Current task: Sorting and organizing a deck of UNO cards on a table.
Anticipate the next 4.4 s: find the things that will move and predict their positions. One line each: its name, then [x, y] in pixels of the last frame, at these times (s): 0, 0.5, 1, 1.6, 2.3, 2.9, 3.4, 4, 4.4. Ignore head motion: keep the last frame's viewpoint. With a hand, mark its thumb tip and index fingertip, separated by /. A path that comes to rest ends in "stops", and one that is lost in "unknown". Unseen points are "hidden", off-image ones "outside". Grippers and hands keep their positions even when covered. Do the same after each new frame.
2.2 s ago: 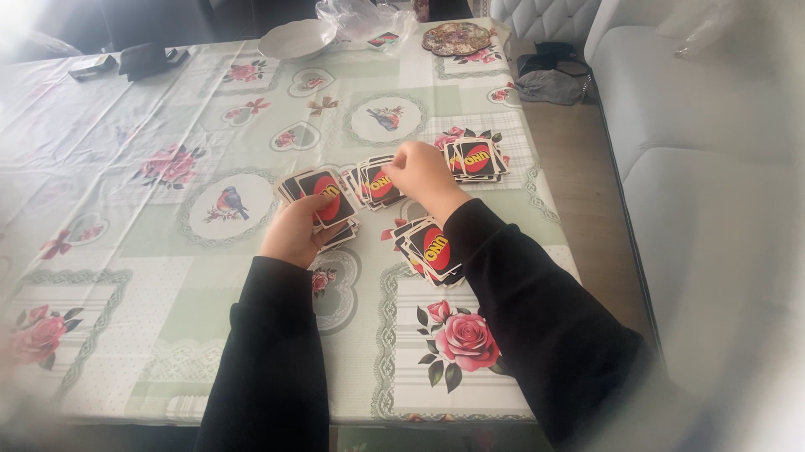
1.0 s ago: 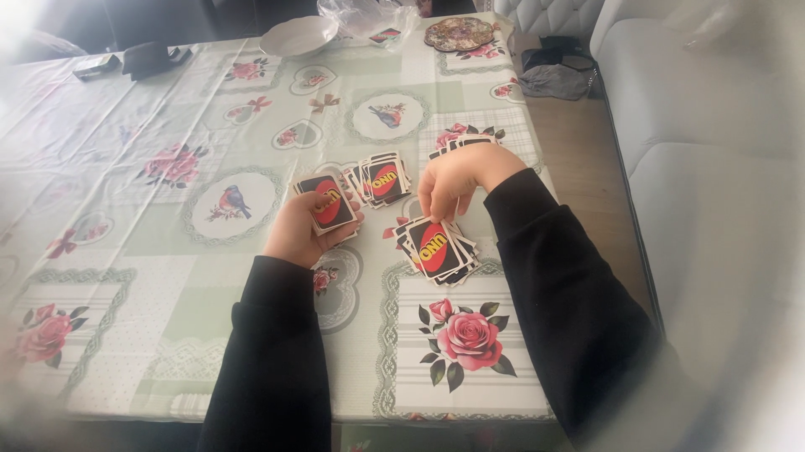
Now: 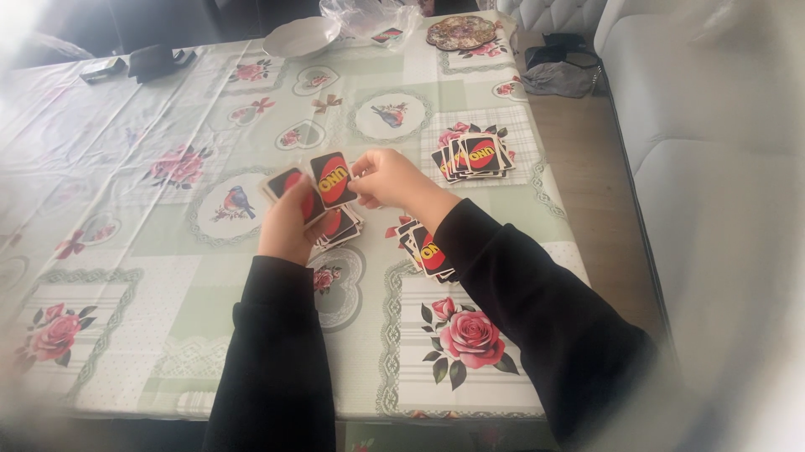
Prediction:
deck of UNO cards: [292, 193] [282, 195] [343, 208] [343, 202] [320, 192] [318, 200] [321, 201] [315, 194] [307, 196]
UNO card: [333, 180] [332, 216] stops
UNO card: hidden hidden hidden hidden [329, 183] [434, 118] [480, 151] stops
left hand: [302, 180]/[315, 176] [274, 190]/[288, 182] [349, 217]/[349, 199] [336, 207]/[336, 190] [317, 171]/[335, 170] [304, 174]/[338, 181] [302, 181]/[330, 180] [329, 192]/[334, 186] [321, 185]/[328, 181]
right hand: [351, 183]/[353, 174] [356, 207]/[352, 194] [347, 186]/[329, 154] [367, 207]/[348, 184] [334, 192]/[348, 175] [446, 119]/[446, 118] [491, 153]/[509, 144] [397, 145]/[402, 146] [362, 191]/[355, 197]

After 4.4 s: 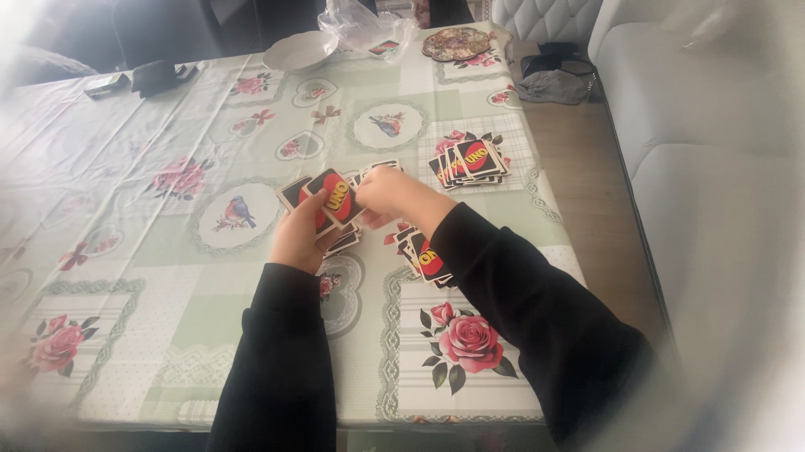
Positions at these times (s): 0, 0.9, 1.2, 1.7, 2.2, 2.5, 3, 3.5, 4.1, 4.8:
deck of UNO cards: [306, 203] [321, 205] [315, 204] [329, 211] [333, 208] [320, 204] [304, 198] [257, 207] [283, 202] [309, 204]
UNO card: [336, 197] [384, 181] stops
UNO card: hidden hidden [345, 199] [398, 211] [436, 247] [432, 252] stops
UNO card: hidden hidden hidden hidden hidden hidden [340, 202] [331, 185] [329, 227] hidden
left hand: [319, 192]/[326, 188] [320, 198]/[332, 192] [337, 197]/[335, 188] [312, 197]/[341, 195] [330, 194]/[343, 197] [336, 193]/[335, 187] [327, 190]/[332, 187] [244, 189]/[261, 190] [279, 196]/[294, 191] [319, 193]/[330, 196]
right hand: [359, 197]/[353, 203] [402, 179]/[410, 176] [353, 174]/[362, 173] [398, 187]/[393, 182] [427, 229]/[427, 220] [391, 212]/[404, 214] [364, 209]/[365, 211] [352, 186]/[351, 187] [346, 204]/[353, 208] [372, 164]/[371, 159]

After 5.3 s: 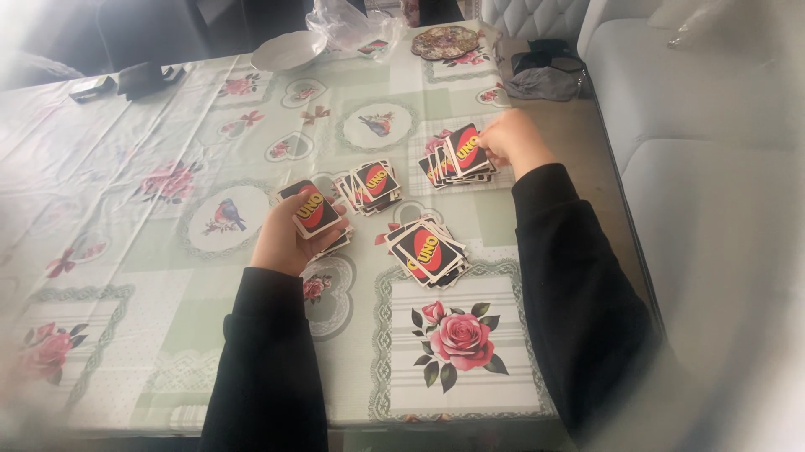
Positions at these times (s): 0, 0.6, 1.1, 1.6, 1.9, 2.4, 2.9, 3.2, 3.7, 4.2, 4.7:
deck of UNO cards: [309, 208] [313, 207] [302, 203] [307, 207] [308, 207] [310, 202] [305, 203] [307, 207] [311, 210] [301, 203] [273, 209]
UNO card: hidden hidden [323, 196] [362, 167] [378, 174] stops
UNO card: hidden hidden hidden hidden hidden hidden [332, 199] [369, 175] [425, 252] stops
UNO card: hidden hidden hidden hidden hidden hidden hidden hidden hidden [323, 197] [330, 181]
left hand: [305, 194]/[322, 192] [303, 202]/[324, 195] [314, 196]/[326, 194] [303, 202]/[321, 195] [310, 200]/[323, 198] [325, 202]/[323, 193] [333, 203]/[332, 192] [323, 201]/[326, 198] [313, 199]/[330, 200] [325, 203]/[327, 194] [287, 197]/[293, 202]
right hand: [478, 141]/[478, 139] [463, 145]/[473, 144] [334, 201]/[338, 199] [367, 175]/[371, 175] [382, 184]/[392, 186] [356, 175]/[371, 178] [339, 190]/[343, 188] [379, 167]/[379, 170] [429, 240]/[435, 234] [354, 198]/[361, 196] [344, 194]/[347, 193]

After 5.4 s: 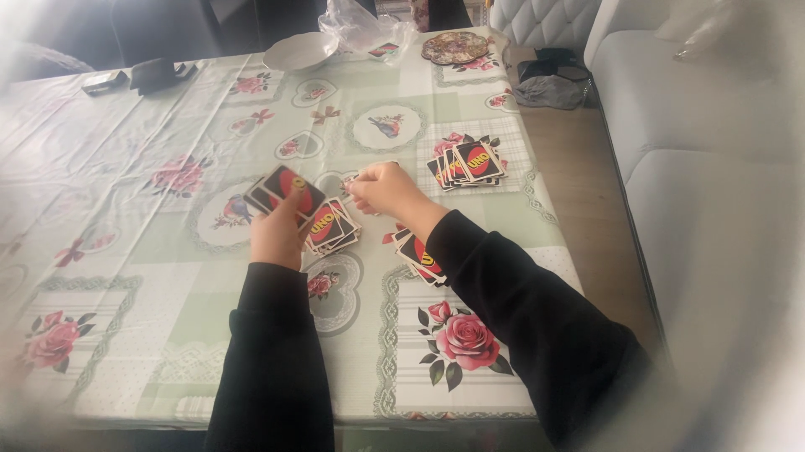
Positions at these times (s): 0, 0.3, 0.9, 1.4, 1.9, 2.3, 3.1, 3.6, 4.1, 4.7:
deck of UNO cards: [282, 195] [303, 201] [311, 205] [319, 202] [309, 200] [316, 201] [330, 199] hidden hidden hidden
UNO card: hidden [334, 197] [422, 141] [469, 156] stops
UNO card: hidden hidden hidden hidden [336, 196] [385, 162] [385, 171] [386, 177] stops
UNO card: hidden hidden hidden hidden hidden hidden hidden [329, 201] [320, 225] [319, 226]
left hand: [294, 189]/[297, 187] [328, 192]/[332, 201] [314, 201]/[325, 202] [332, 208]/[335, 198] [342, 206]/[335, 193] [328, 202]/[335, 201] [319, 191]/[334, 201] [307, 193]/[318, 202] [299, 218]/[294, 220] [280, 188]/[229, 192]
right hand: [349, 184]/[352, 190] [352, 193]/[352, 190] [439, 141]/[432, 144] [483, 147]/[494, 145] [347, 200]/[355, 205] [399, 163]/[397, 165] [367, 168]/[370, 176] [349, 205]/[346, 198] [344, 226]/[342, 211] [395, 181]/[378, 136]

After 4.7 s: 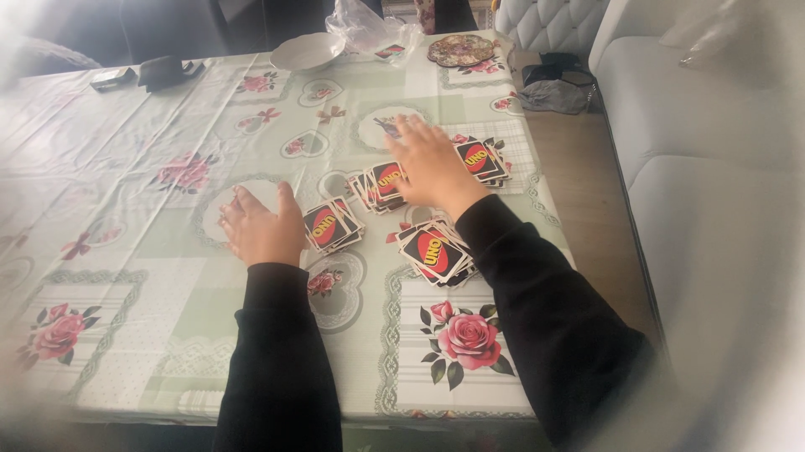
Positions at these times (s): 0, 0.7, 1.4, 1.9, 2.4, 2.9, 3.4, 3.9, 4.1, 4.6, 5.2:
pile of UNO cards: [479, 162] [467, 158] [477, 153] [479, 155] [478, 146] [473, 140] [448, 116] [375, 174] [390, 188] [410, 223] [442, 211]
pile of UNO cards: [435, 252] [435, 252] [435, 252] [435, 252] [435, 252] [435, 252] [435, 252] [429, 241] [453, 210] [460, 187] [478, 189]
left hand: [284, 186]/[233, 189] [421, 139]/[407, 142] [433, 152]/[434, 149] [437, 163]/[438, 162] [455, 147]/[450, 152] [454, 157]/[451, 155] [416, 138]/[410, 129] [362, 177]/[358, 157] [380, 192]/[380, 173] [403, 222]/[402, 205] [413, 208]/[407, 183]
right hand: [398, 180]/[382, 136] [473, 137]/[489, 153] [476, 132]/[478, 150] [471, 142]/[478, 158] [474, 147]/[471, 158] [468, 143]/[468, 156] [426, 136]/[422, 142] [405, 253]/[425, 216] [428, 219]/[441, 201] [434, 166]/[450, 159] [432, 176]/[408, 181]

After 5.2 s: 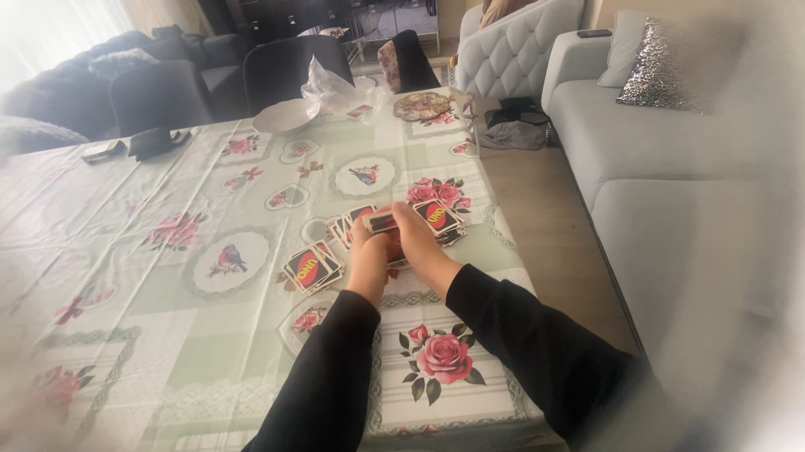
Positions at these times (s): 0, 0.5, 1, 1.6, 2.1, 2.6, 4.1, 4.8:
left hand: [385, 236]/[380, 215] [364, 216]/[391, 223] [353, 217]/[391, 228] [354, 205]/[394, 222] [401, 220]/[396, 214] [398, 240]/[392, 214] [382, 255]/[388, 231] [376, 249]/[385, 228]
right hand: [400, 207]/[379, 213] [398, 210]/[380, 218] [415, 200]/[393, 224] [419, 195]/[393, 216] [406, 198]/[389, 207] [411, 196]/[382, 209] [396, 243]/[392, 229] [400, 240]/[395, 226]

